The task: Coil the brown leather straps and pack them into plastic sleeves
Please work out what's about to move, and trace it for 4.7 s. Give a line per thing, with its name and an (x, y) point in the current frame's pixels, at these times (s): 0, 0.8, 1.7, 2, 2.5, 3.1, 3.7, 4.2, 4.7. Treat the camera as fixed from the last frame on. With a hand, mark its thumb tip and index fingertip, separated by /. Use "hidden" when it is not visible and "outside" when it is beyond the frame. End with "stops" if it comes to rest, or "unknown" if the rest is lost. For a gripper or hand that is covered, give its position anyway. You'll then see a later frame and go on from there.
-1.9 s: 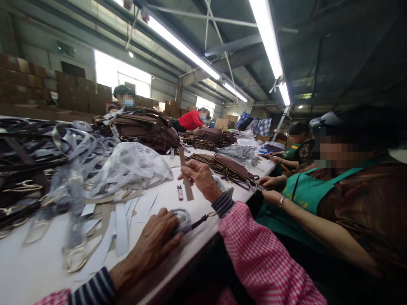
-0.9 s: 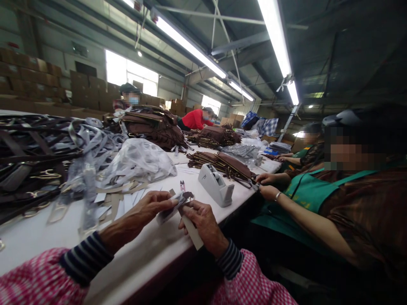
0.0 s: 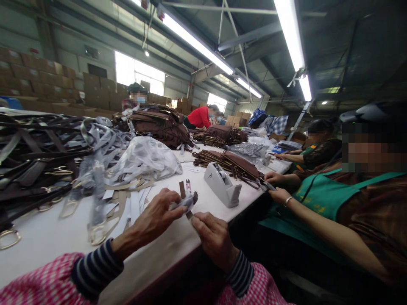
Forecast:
brown strap in plastic sleeve: (183, 203) (183, 211) (180, 208) (179, 208) (179, 208) (183, 212) (184, 211) (185, 205) (187, 204)
tan and white paper strip: (187, 209) (191, 215) (187, 212) (186, 213) (186, 216) (187, 223) (189, 222) (189, 214) (190, 206)
left hand: (187, 206)/(180, 212) (183, 224)/(182, 225) (188, 220)/(188, 225) (188, 220)/(188, 222) (187, 222)/(190, 216) (186, 221)/(185, 222) (185, 220)/(183, 218) (187, 211)/(182, 214) (190, 206)/(184, 213)
right hand: (200, 225)/(189, 223) (192, 218)/(190, 214) (188, 218)/(186, 216) (188, 217)/(185, 215) (188, 219)/(187, 216) (189, 237)/(184, 221) (194, 233)/(185, 218) (194, 222)/(192, 223) (192, 214)/(197, 224)

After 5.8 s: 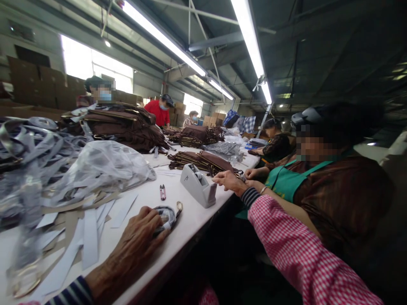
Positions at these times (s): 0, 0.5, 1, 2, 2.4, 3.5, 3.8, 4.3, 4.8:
brown strap in plastic sleeve: (163, 219) (162, 216) (155, 211) (154, 209) (152, 207) (144, 214) (146, 223) (166, 223) (161, 216)
tan and white paper strip: (167, 225) (165, 222) (159, 213) (157, 213) (156, 210) (151, 210) (154, 211) (160, 213) (166, 215)
left hand: (168, 229)/(161, 234) (167, 225)/(161, 230) (162, 215)/(155, 219) (159, 214)/(154, 220) (157, 210)/(151, 217) (155, 199)/(148, 213) (157, 208)/(152, 217) (170, 231)/(165, 225) (159, 226)/(152, 228)
right hand: (212, 181)/(215, 183) (213, 181)/(214, 182) (216, 196)/(221, 201) (161, 209)/(167, 220) (159, 207)/(164, 218) (163, 207)/(163, 199) (161, 208)/(155, 207) (174, 213)/(172, 214) (163, 233)/(166, 219)

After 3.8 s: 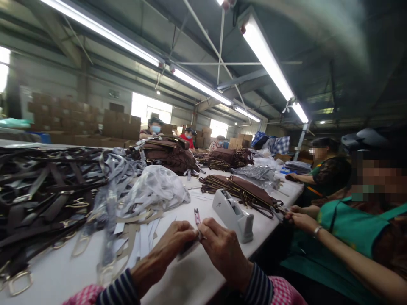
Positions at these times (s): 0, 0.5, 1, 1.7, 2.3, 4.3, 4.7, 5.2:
brown strap in plastic sleeve: (189, 245) (205, 250) (201, 241) (181, 235) hidden hidden hidden hidden
tan and white paper strip: (194, 234) (200, 237) (205, 241) (187, 243) hidden hidden hidden hidden
brown strap in plastic sleeve: (110, 225) (110, 225) (110, 225) (110, 225) (110, 225) (122, 220) (164, 253) (194, 253)
left hand: (199, 231)/(194, 240) (211, 259)/(205, 252) (201, 252)/(193, 252) (183, 271)/(191, 250) (188, 277)/(185, 274) (122, 205)/(115, 214) (166, 256)/(165, 236) (148, 232)/(145, 226)
right hand: (202, 232)/(196, 230) (211, 240)/(210, 241) (203, 260)/(205, 245) (188, 244)/(195, 237) (142, 193)/(144, 189) (156, 225)/(156, 230) (151, 281)/(150, 237) unknown

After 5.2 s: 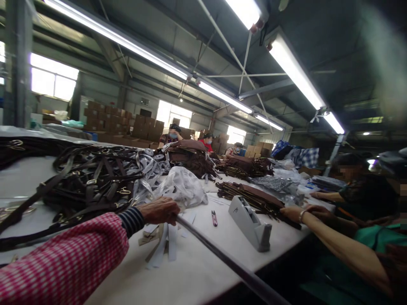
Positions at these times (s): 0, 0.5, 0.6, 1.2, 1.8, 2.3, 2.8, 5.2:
brown strap in plastic sleeve: (213, 250) (283, 304) (290, 301) (281, 268) (278, 283) (268, 262) (274, 275) (309, 223)
left hand: (177, 222)/(174, 217) (279, 292)/(256, 293) (292, 289)/(268, 292) (239, 269)/(226, 273) (267, 279)/(253, 293) (251, 265)/(247, 274) (260, 287)/(249, 301) unknown

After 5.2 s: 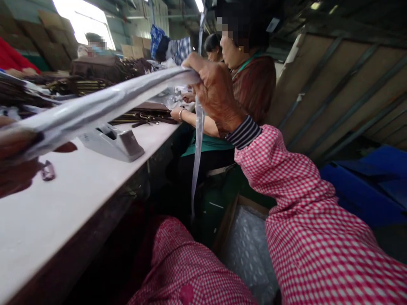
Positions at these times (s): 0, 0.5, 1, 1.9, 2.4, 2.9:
brown strap in plastic sleeve: (118, 100) (102, 106) (69, 171) (35, 196) outside (31, 213)
right hand: (188, 75)/(182, 76) (157, 122)/(142, 128) (48, 156)/(105, 171) (56, 182)/(41, 157) (0, 258)/(24, 264) (9, 255)/(60, 264)

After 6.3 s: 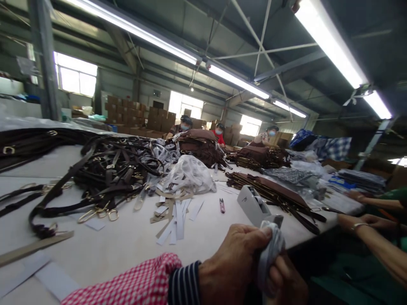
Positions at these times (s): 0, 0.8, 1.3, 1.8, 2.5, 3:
brown strap in plastic sleeve: (270, 254) (238, 251) (244, 264) (227, 221) (221, 207) (220, 233)
left hand: (276, 225)/(283, 259) (241, 289)/(236, 268) (236, 261)/(218, 278) (223, 194)/(215, 227) (230, 185)/(230, 202) (215, 241)/(210, 242)

